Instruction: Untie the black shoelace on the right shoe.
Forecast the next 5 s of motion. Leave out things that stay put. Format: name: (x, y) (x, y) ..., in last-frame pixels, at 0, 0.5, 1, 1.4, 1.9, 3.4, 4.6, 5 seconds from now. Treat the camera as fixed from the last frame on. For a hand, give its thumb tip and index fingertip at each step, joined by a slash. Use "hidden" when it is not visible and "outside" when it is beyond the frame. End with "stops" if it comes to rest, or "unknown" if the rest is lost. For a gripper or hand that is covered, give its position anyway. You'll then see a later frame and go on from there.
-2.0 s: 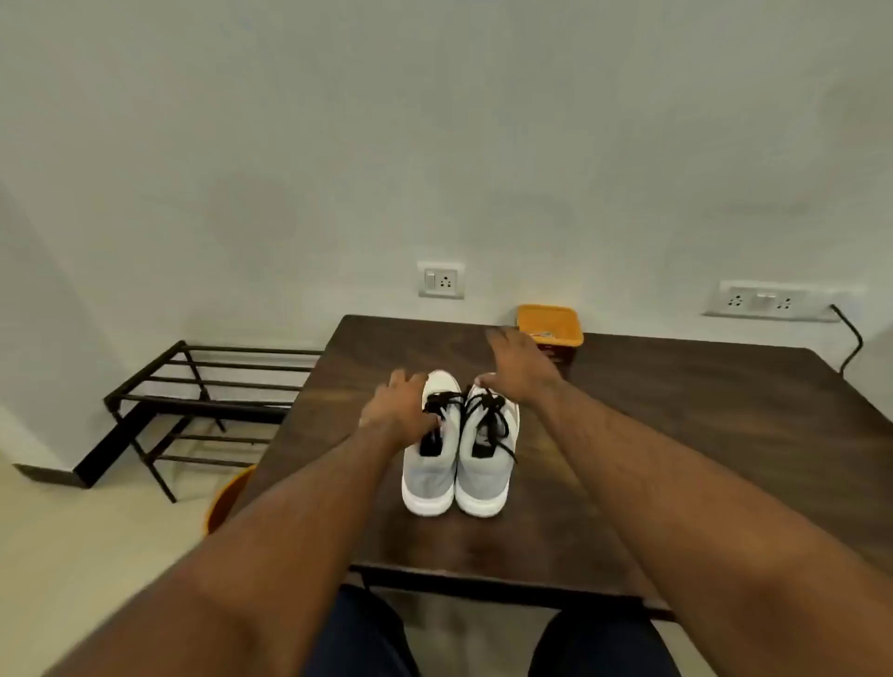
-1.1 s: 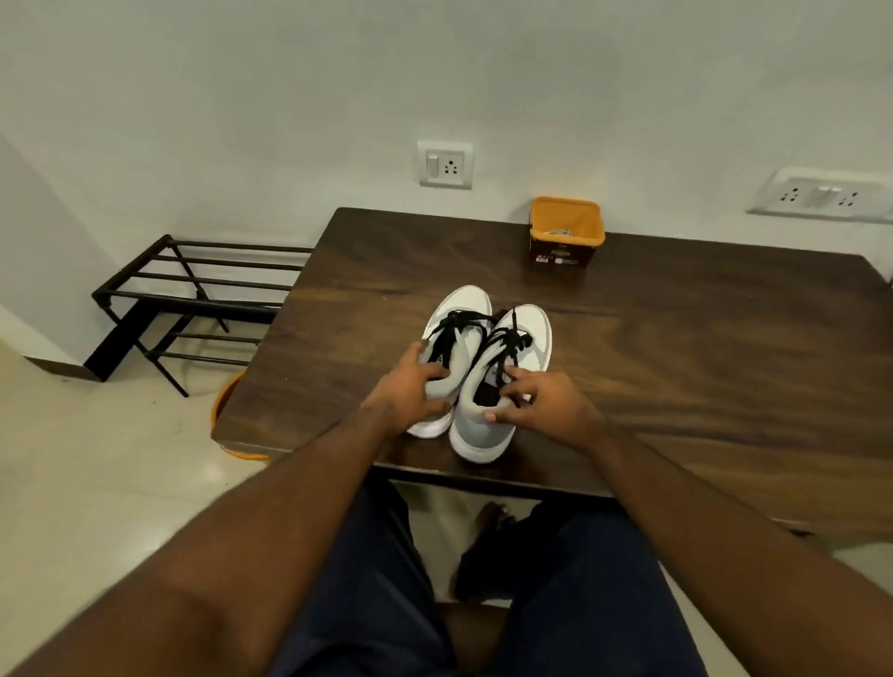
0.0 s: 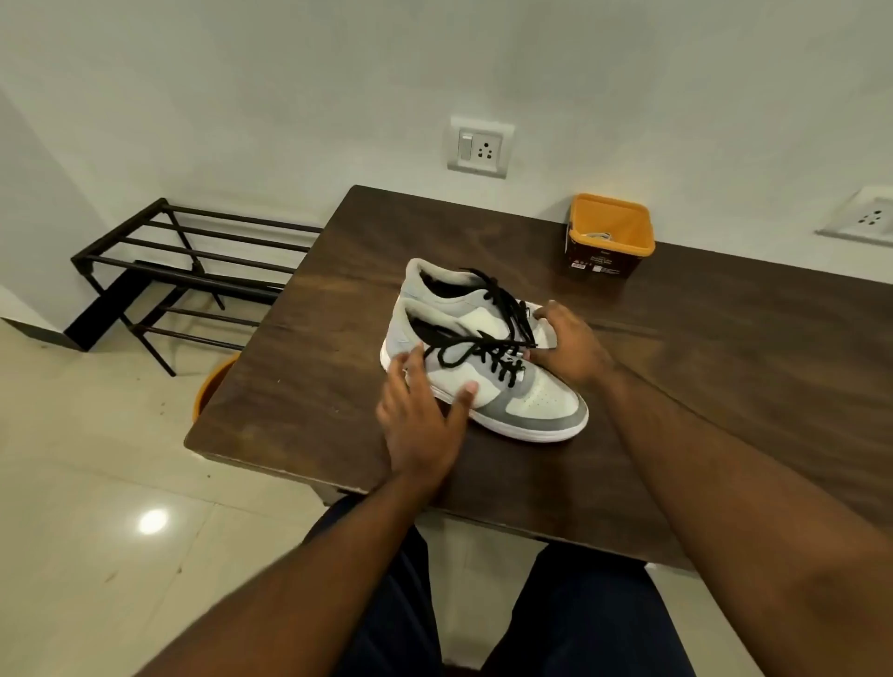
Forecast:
white and grey sneaker: (477, 302) (507, 349) (524, 477) (526, 480) (526, 476) (525, 478) (524, 481) (534, 483)
white and grey sneaker: (481, 374) (439, 358) (441, 396) stops
black shoelace: (508, 307) (514, 348) (524, 445) (527, 431) (527, 407) (542, 407) (532, 431) (524, 440)
left hand: (472, 377)/(418, 342) (473, 392)/(423, 342) (504, 441)/(498, 413) (537, 448)/(522, 393) (534, 431)/(519, 393) (524, 439)/(519, 401) (533, 439)/(533, 408) (519, 426)/(511, 424)
right hand: (520, 354)/(535, 315) (491, 406)/(534, 385) (521, 477)/(538, 477) (529, 397)/(532, 408) (693, 326)/(694, 333) (644, 317)/(638, 320) (564, 420)/(541, 409) (538, 434)/(524, 425)

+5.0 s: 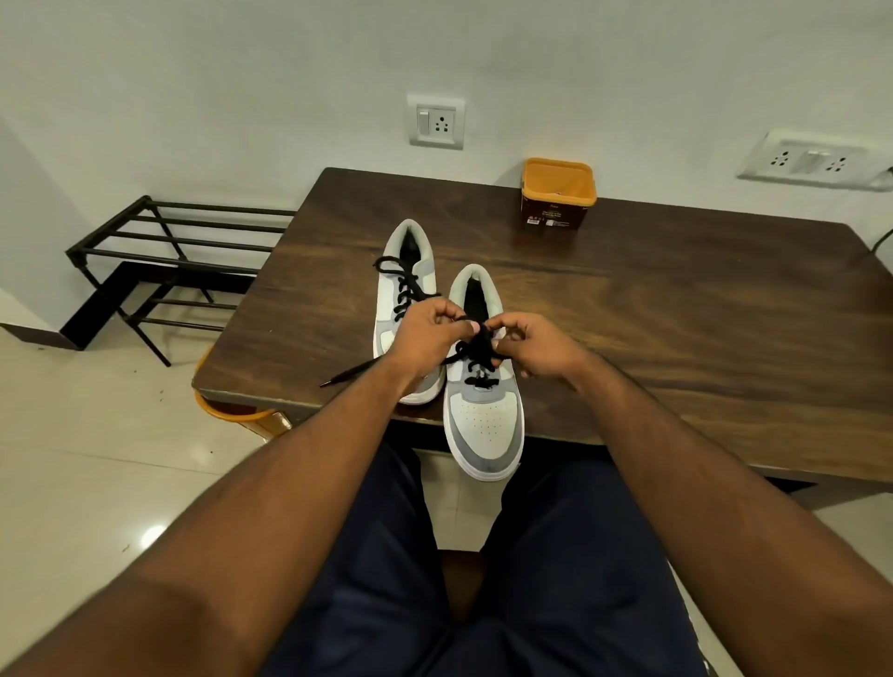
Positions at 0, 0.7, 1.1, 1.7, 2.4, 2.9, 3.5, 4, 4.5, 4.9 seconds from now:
black shoelace: (480, 343) (487, 317) (497, 326) (496, 331) (496, 331) (495, 350) (492, 352) (490, 353) (488, 352) (491, 360)
left hand: (474, 330)/(467, 327) (440, 315)/(422, 291) (465, 303)/(460, 297) (412, 303)/(415, 296) (463, 273)/(469, 275) (496, 324)/(496, 317) (502, 339)/(494, 334) (497, 320)/(491, 319) (483, 324)/(481, 333) (494, 327)/(486, 320)
right hand: (492, 339)/(481, 334) (518, 312)/(523, 304) (532, 304)/(529, 293) (554, 304)/(552, 288) (520, 315)/(518, 315) (502, 329)/(492, 313) (504, 334)/(494, 332) (497, 331)/(491, 331) (499, 337)/(494, 334) (490, 337)/(488, 337)

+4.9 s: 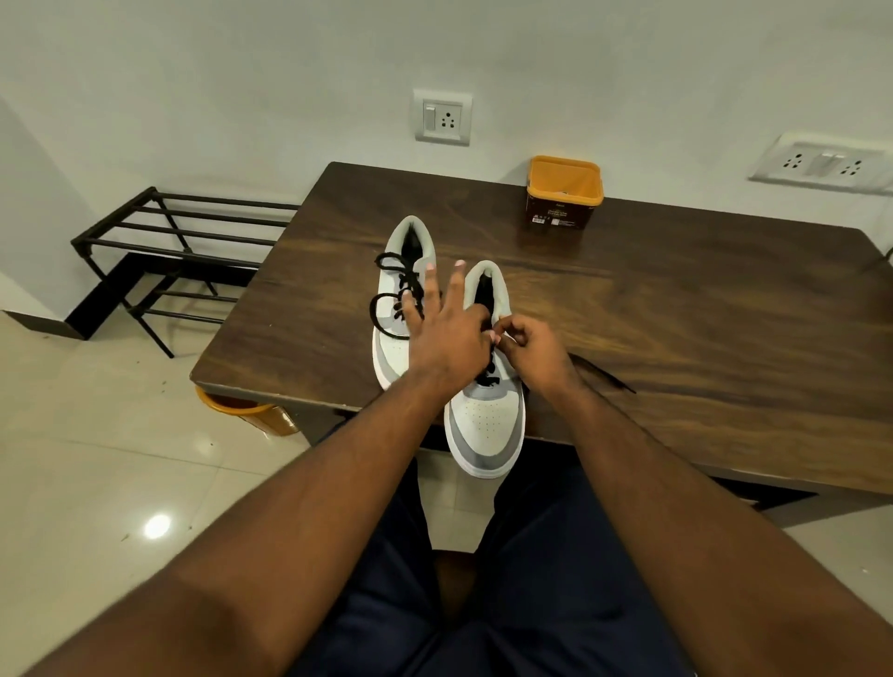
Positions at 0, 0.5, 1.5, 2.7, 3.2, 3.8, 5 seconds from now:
left hand: (494, 327)/(486, 319) (437, 298)/(420, 274) (484, 312)/(490, 316) (487, 362)/(469, 319) (489, 364)/(463, 319) (489, 363)/(459, 318) (480, 355)/(461, 320)
right hand: (490, 337)/(487, 337) (496, 337)/(493, 336) (497, 334)/(494, 334) (499, 343)/(497, 324) (505, 339)/(517, 311) (517, 308)/(526, 278) (474, 344)/(470, 344)

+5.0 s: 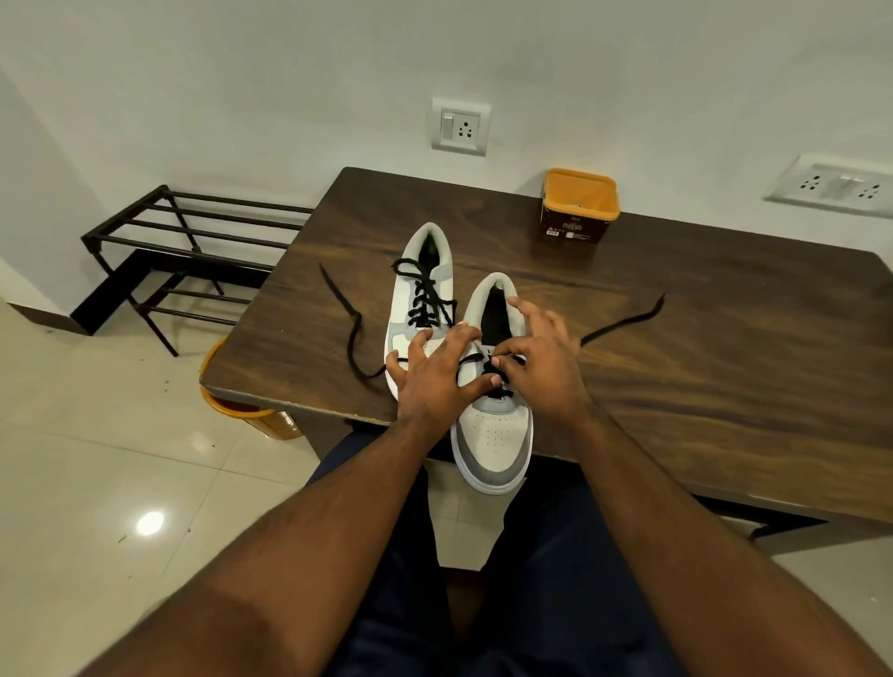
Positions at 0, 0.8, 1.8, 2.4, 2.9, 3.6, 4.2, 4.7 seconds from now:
left hand: (497, 369)/(478, 333) (492, 368)/(477, 331) (471, 345)/(470, 347) (469, 342)/(465, 346) (497, 354)/(502, 344) (500, 383)/(501, 323) (502, 385)/(483, 328) (500, 390)/(480, 335)
right hand: (492, 358)/(487, 358) (477, 353)/(475, 354) (498, 363)/(499, 347) (495, 364)/(499, 352) (503, 365)/(505, 345) (504, 358)/(496, 360) (492, 356)/(489, 350) (494, 355)/(494, 343)

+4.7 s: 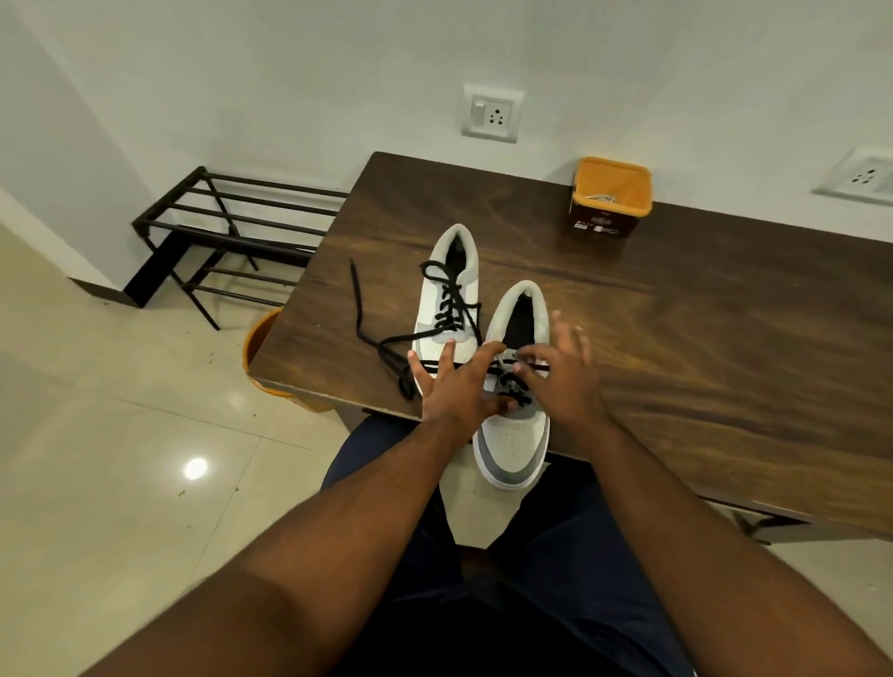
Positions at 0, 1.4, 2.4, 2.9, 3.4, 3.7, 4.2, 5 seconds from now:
left hand: (518, 397)/(501, 344) (517, 395)/(501, 344) (503, 373)/(512, 376) (517, 358)/(518, 351) (453, 324)/(444, 319) (518, 364)/(518, 367) (524, 338)/(525, 326) (518, 352)/(522, 351)
right hand: (514, 363)/(514, 350) (518, 363)/(513, 365) (520, 402)/(524, 359) (528, 375)/(531, 361) (523, 361)/(531, 358) (527, 360)/(532, 354) stops

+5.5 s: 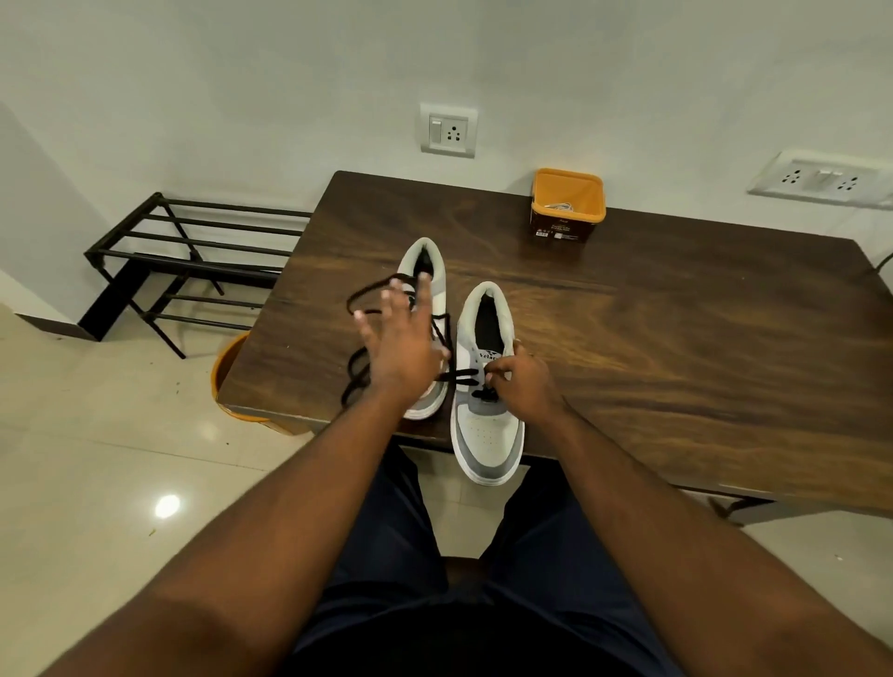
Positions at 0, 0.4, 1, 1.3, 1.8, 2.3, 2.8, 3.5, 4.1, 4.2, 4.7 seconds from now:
black shoelace: (463, 377) (492, 382) (499, 381) (484, 384) (507, 381) (504, 375) (508, 380) (518, 393) (506, 393) (506, 392) (488, 387)
left hand: (444, 344)/(418, 272) (490, 396)/(470, 347) (490, 398)/(470, 352) (489, 396)/(468, 353) (490, 401)/(469, 357) (490, 399)/(467, 356) (489, 400)/(468, 358) (489, 400)/(467, 356) (502, 393)/(494, 393) (500, 392)/(495, 394) (466, 390)/(464, 383)
right hand: (488, 378)/(479, 378) (507, 379)/(500, 379) (530, 361)/(518, 362) (495, 380)/(487, 356) (560, 369)/(574, 341) (544, 344)/(546, 337) (531, 353)/(534, 328) (608, 282)/(646, 250) (511, 400)/(500, 369) (508, 406)/(500, 373) (507, 406)/(508, 376)

